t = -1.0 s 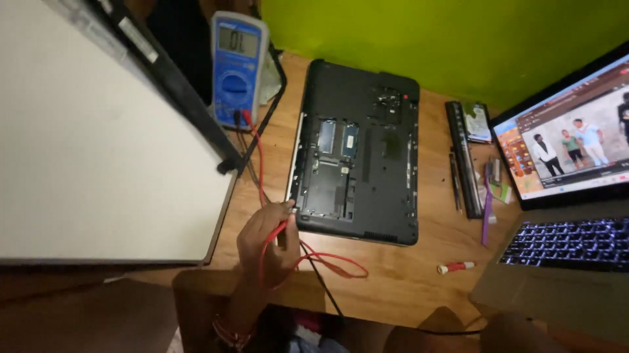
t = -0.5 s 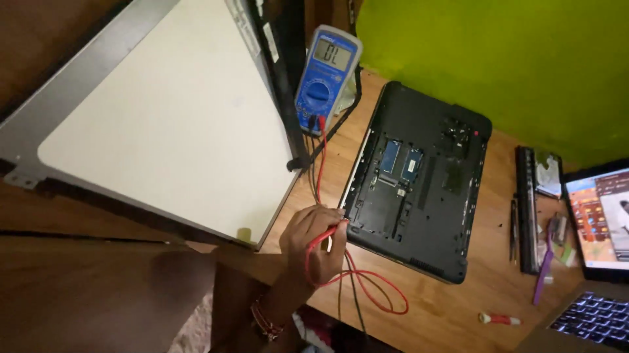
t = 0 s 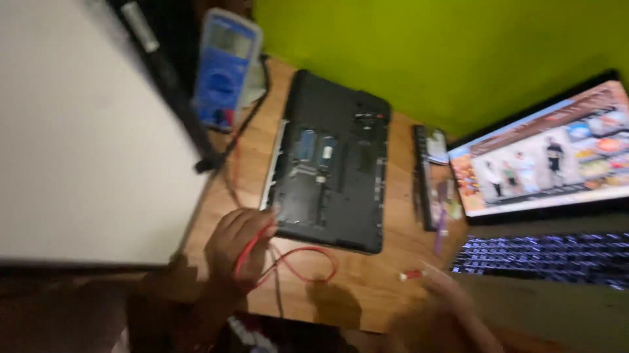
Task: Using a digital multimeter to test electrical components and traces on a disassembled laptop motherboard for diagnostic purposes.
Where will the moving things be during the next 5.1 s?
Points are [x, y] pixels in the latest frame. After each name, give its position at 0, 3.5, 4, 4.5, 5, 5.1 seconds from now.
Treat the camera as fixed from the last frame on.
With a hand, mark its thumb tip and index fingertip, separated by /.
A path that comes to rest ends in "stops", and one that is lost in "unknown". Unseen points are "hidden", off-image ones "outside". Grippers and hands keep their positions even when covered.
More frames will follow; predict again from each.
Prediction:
red multimeter probe with lead: [261, 233] [249, 247] [244, 243] [240, 246] [267, 255] [272, 256]
black multimeter probe with lead: hidden [255, 232] [252, 231] [248, 240] [284, 264] [292, 265]
left hand: [268, 229]/[276, 218] [266, 234]/[275, 244] [264, 236]/[272, 241] [261, 239]/[271, 225] [293, 264]/[302, 243] [293, 266]/[305, 243]

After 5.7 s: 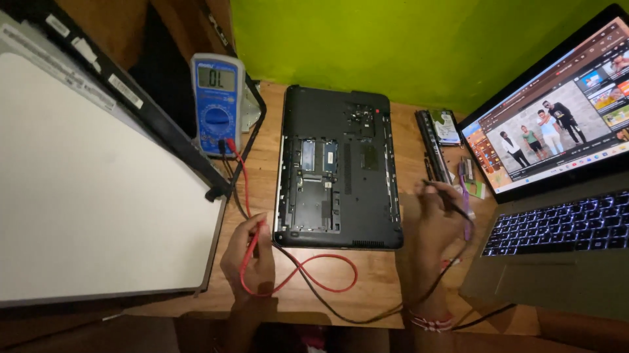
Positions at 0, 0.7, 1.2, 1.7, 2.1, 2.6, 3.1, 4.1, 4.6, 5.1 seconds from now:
red multimeter probe with lead: [255, 237] [268, 248] [270, 250] [273, 241] stops
black multimeter probe with lead: [442, 195] [407, 194] [420, 196] [414, 187] stops
left hand: [263, 227]/[263, 216] [275, 233]/[277, 237] stops
right hand: [426, 186]/[436, 185] [395, 190]/[398, 190] [407, 191]/[412, 192] [402, 182]/[402, 180] stops

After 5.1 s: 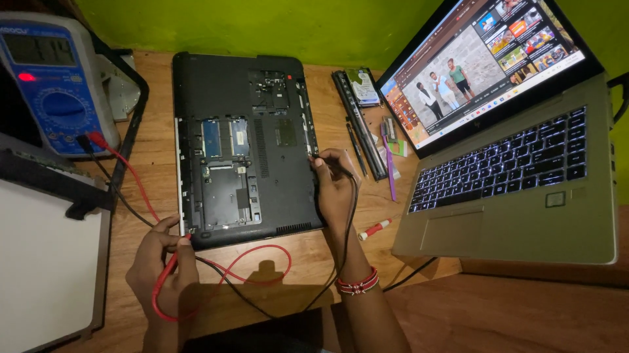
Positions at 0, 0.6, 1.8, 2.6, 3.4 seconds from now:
red multimeter probe with lead: [177, 256] [177, 256] [178, 251] [184, 152] [272, 202]
black multimeter probe with lead: [331, 162] [331, 161] [333, 164] [317, 165] [329, 173]
left hand: [178, 244]/[181, 249] [180, 242]/[182, 247] [182, 242]/[179, 237] [193, 140]/[184, 121] [277, 200]/[296, 193]
right hand: [319, 159]/[319, 158] [320, 158]/[319, 158] [320, 156]/[318, 156] [306, 159]/[306, 147] [331, 179]/[318, 159]

